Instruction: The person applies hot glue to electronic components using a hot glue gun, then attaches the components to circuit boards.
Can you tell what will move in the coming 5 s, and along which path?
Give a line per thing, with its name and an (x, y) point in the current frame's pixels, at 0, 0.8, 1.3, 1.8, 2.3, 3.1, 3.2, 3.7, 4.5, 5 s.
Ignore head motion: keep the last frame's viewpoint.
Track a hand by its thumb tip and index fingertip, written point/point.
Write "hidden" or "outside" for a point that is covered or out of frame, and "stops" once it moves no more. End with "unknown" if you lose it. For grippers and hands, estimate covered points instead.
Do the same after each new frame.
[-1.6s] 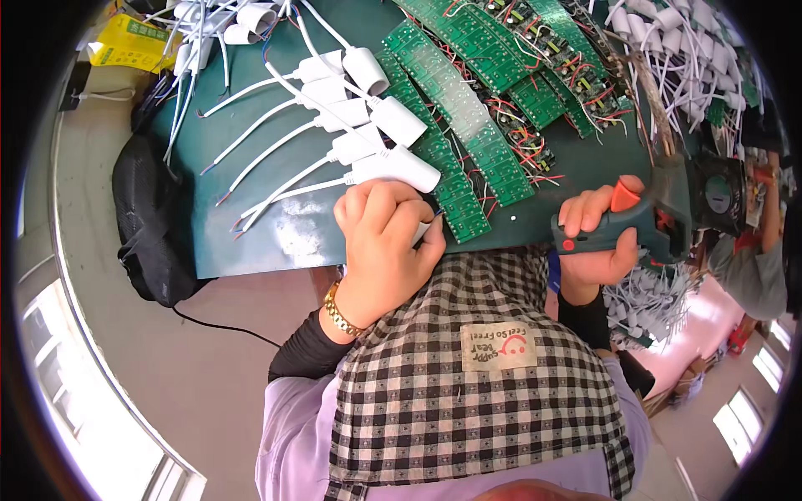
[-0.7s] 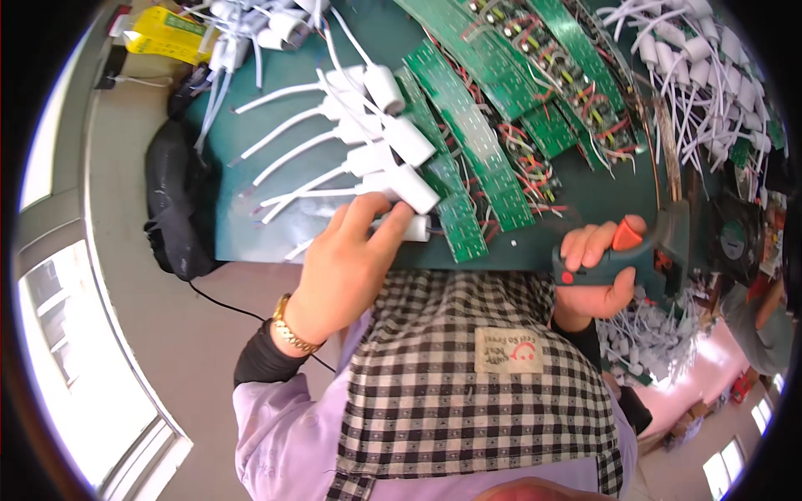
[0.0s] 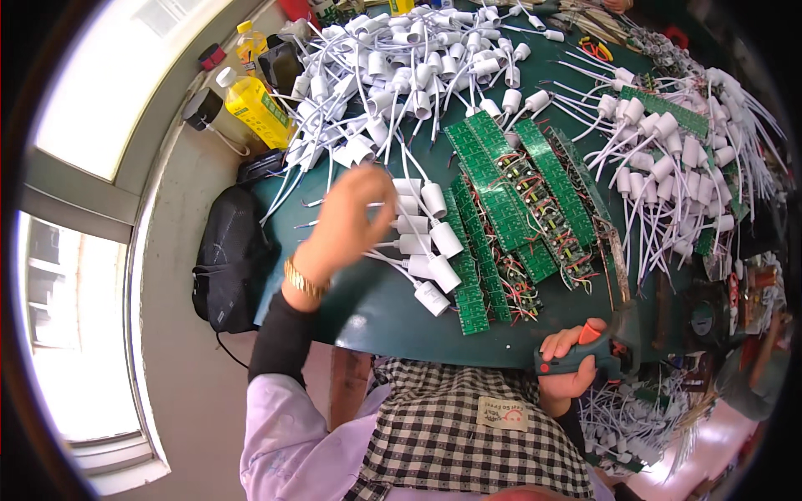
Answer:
dark green soldering gun with orange trigger: (614, 351) (617, 351) (617, 351) (600, 366) (569, 398) (557, 398) (562, 402) (557, 402) (576, 398) (619, 356)
white socket with cable: (355, 150) (369, 171) (431, 319) (432, 319) (438, 338) (446, 334) (447, 334) (445, 334) (446, 333) (436, 333)
left hand: (390, 203)/(390, 198) (366, 185)/(377, 161) (437, 335)/(446, 317) (442, 331)/(449, 321) (448, 333)/(451, 328) (453, 329)/(455, 325) (455, 329)/(455, 324) (453, 329)/(453, 324) (454, 328)/(453, 323) (453, 236)/(451, 226)
right hand: (595, 361)/(592, 316) (595, 361)/(593, 316) (592, 365)/(593, 317) (567, 395)/(569, 345) (539, 429)/(540, 388) (529, 432)/(528, 407) (525, 435)/(524, 410) (529, 428)/(528, 404) (545, 425)/(543, 391) (588, 374)/(593, 332)

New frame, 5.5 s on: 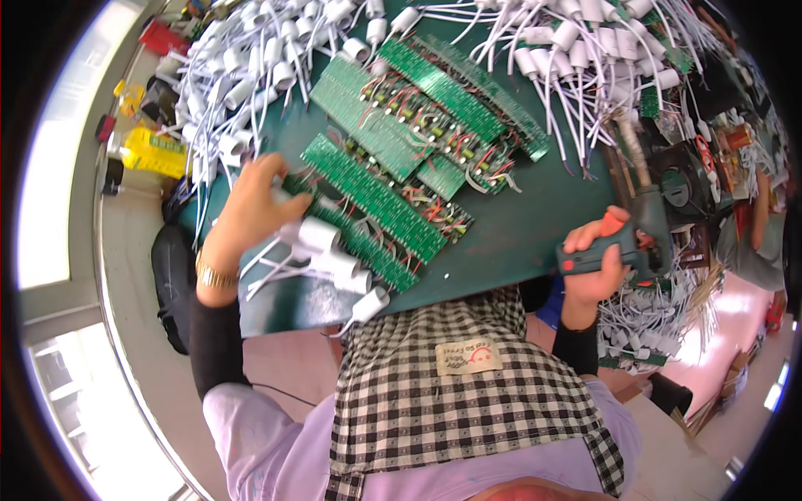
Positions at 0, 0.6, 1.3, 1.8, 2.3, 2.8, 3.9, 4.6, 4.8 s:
dark green soldering gun with orange trigger: (644, 232) (643, 272) (625, 288) (636, 281) (641, 288) (646, 278) (644, 272) (445, 180) (408, 136)
green circuit board strip: (348, 240) (266, 259) hidden outside stops
white socket with cable: (355, 279) (297, 297) hidden hidden hidden hidden hidden hidden hidden
white socket with cable: (371, 304) (321, 303) hidden hidden hidden hidden hidden hidden hidden
white socket with cable: hidden hidden hidden hidden outside (249, 164) (286, 161) (288, 175) (282, 180)
left hand: (298, 199)/(284, 172) (199, 257)/(197, 230) unknown
right hand: (619, 249)/(611, 206) (617, 283)/(619, 236) (605, 295)/(610, 249) (615, 289)/(620, 244) (614, 289)/(623, 249) (620, 286)/(623, 240) (619, 282)/(624, 235) (416, 238)/(413, 187) (369, 209)/(377, 148)

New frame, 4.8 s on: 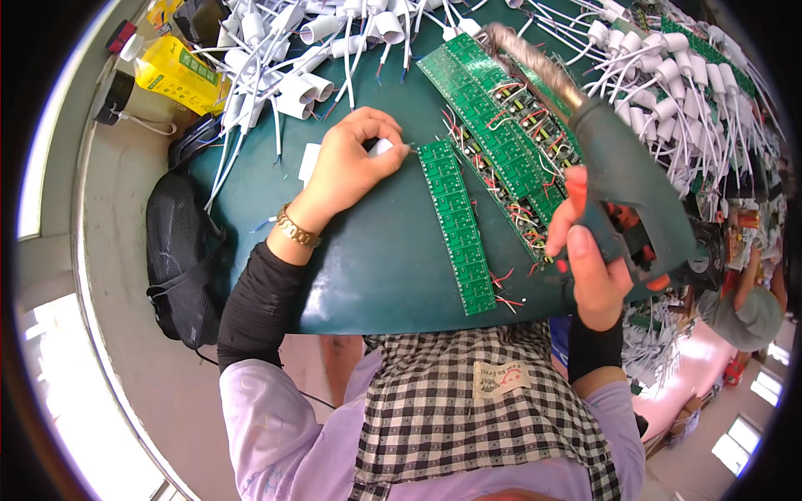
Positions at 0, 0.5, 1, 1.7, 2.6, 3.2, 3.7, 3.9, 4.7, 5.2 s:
dark green soldering gun with orange trigger: (623, 182) (554, 224) (540, 230) (535, 234) (563, 236) (593, 235) (583, 224) (551, 215) (541, 212) (586, 212)
white socket with cable: (380, 148) (395, 152) (396, 152) (398, 152) (404, 147) (401, 147) (397, 147) (392, 147) (404, 136) (402, 139)
right hand: (561, 228)/(567, 168) (526, 272)/(518, 229) (512, 278)/(506, 245) (508, 281)/(506, 246) (514, 283)/(513, 249) (554, 275)/(555, 225) (547, 270)/(540, 224) (522, 262)/(518, 225) (514, 261)/(509, 237) (554, 258)/(542, 217)

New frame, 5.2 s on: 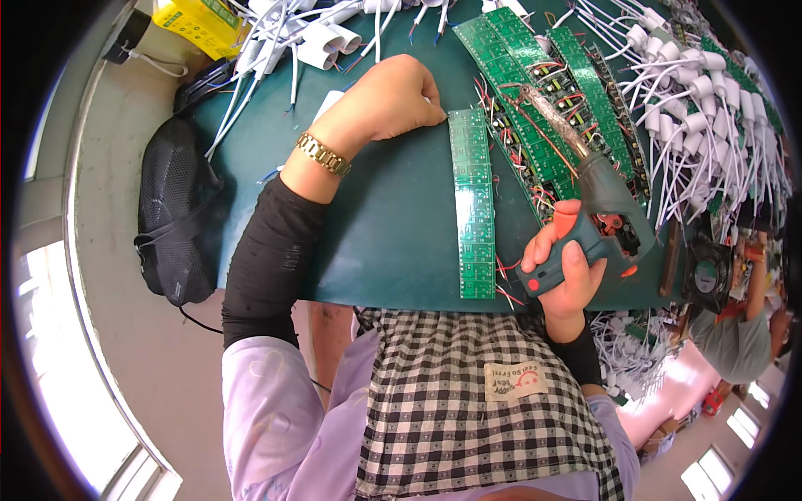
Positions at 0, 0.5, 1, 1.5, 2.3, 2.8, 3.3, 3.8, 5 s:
dark green soldering gun with orange trigger: (608, 203) (610, 205) (612, 207) (616, 212) (611, 217) (543, 230) (549, 232) (586, 237) (553, 238)
white socket with cable: (332, 103) (332, 103) (393, 123) (446, 146) (425, 136) stops
left hand: (436, 117)/(423, 110) (436, 115)/(427, 105) (355, 91)/(336, 78) (449, 148)/(456, 134) (431, 137)/(433, 131) stops
right hand: (570, 246)/(562, 202) (570, 248)/(562, 204) (575, 244)/(569, 205) (576, 244)/(567, 204) (569, 257)/(562, 210) (517, 273)/(520, 246) (515, 276)/(513, 261) (540, 278)/(542, 234) (518, 277)/(513, 261)

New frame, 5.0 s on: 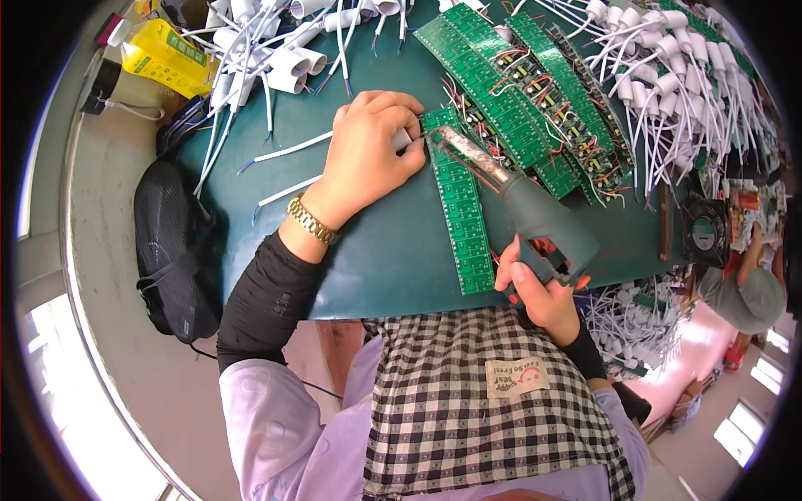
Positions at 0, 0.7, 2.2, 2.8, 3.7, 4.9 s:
dark green soldering gun with orange trigger: (541, 223) (581, 216) (599, 222) (549, 235) (553, 249) hidden
left hand: (410, 141)/(408, 135) (407, 141)/(404, 133) (419, 164)/(424, 158) (418, 162)/(422, 158) (419, 159)/(424, 156) (425, 159)/(426, 156)
right hand: (513, 267)/(506, 252) (556, 272)/(523, 216) (572, 261)/(549, 214) (521, 282)/(512, 258) (513, 295)/(513, 291) unknown

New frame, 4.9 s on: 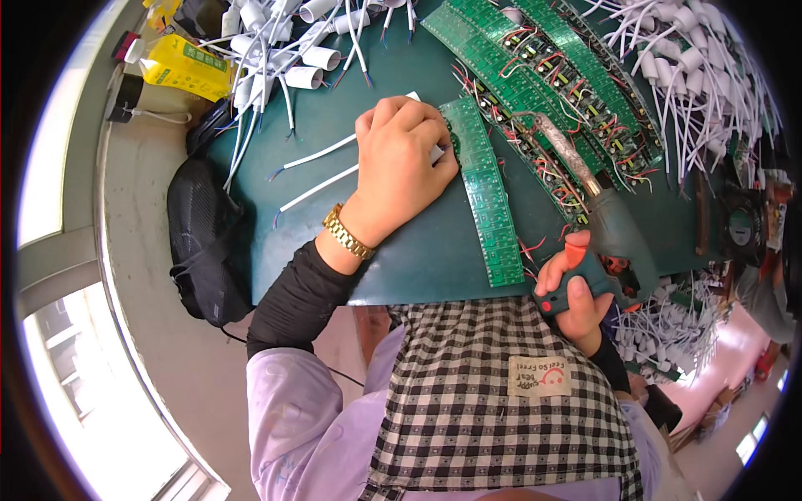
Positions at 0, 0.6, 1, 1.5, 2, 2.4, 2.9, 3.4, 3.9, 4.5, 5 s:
dark green soldering gun with orange trigger: hidden (612, 232) (615, 236) (611, 236) (609, 222) (603, 208) (604, 218) stops
white socket with cable: (420, 126) (420, 126) (420, 126) (420, 126) (420, 126) (420, 126) (420, 126) (406, 122) (422, 96) stops
white socket with cable: (435, 154) (425, 158) (421, 161) (415, 149) (432, 156) (430, 154) (424, 162) (416, 161) (418, 129) (427, 139) (421, 129)
left hand: (442, 145)/(442, 142) (432, 161)/(436, 146) (433, 158)/(438, 148) (428, 150)/(428, 146) (433, 156)/(431, 151) (435, 156)/(432, 150) (422, 184)/(428, 145) (415, 181)/(399, 148) (422, 150)/(438, 126) (419, 148)/(435, 137) (428, 150)/(432, 142)

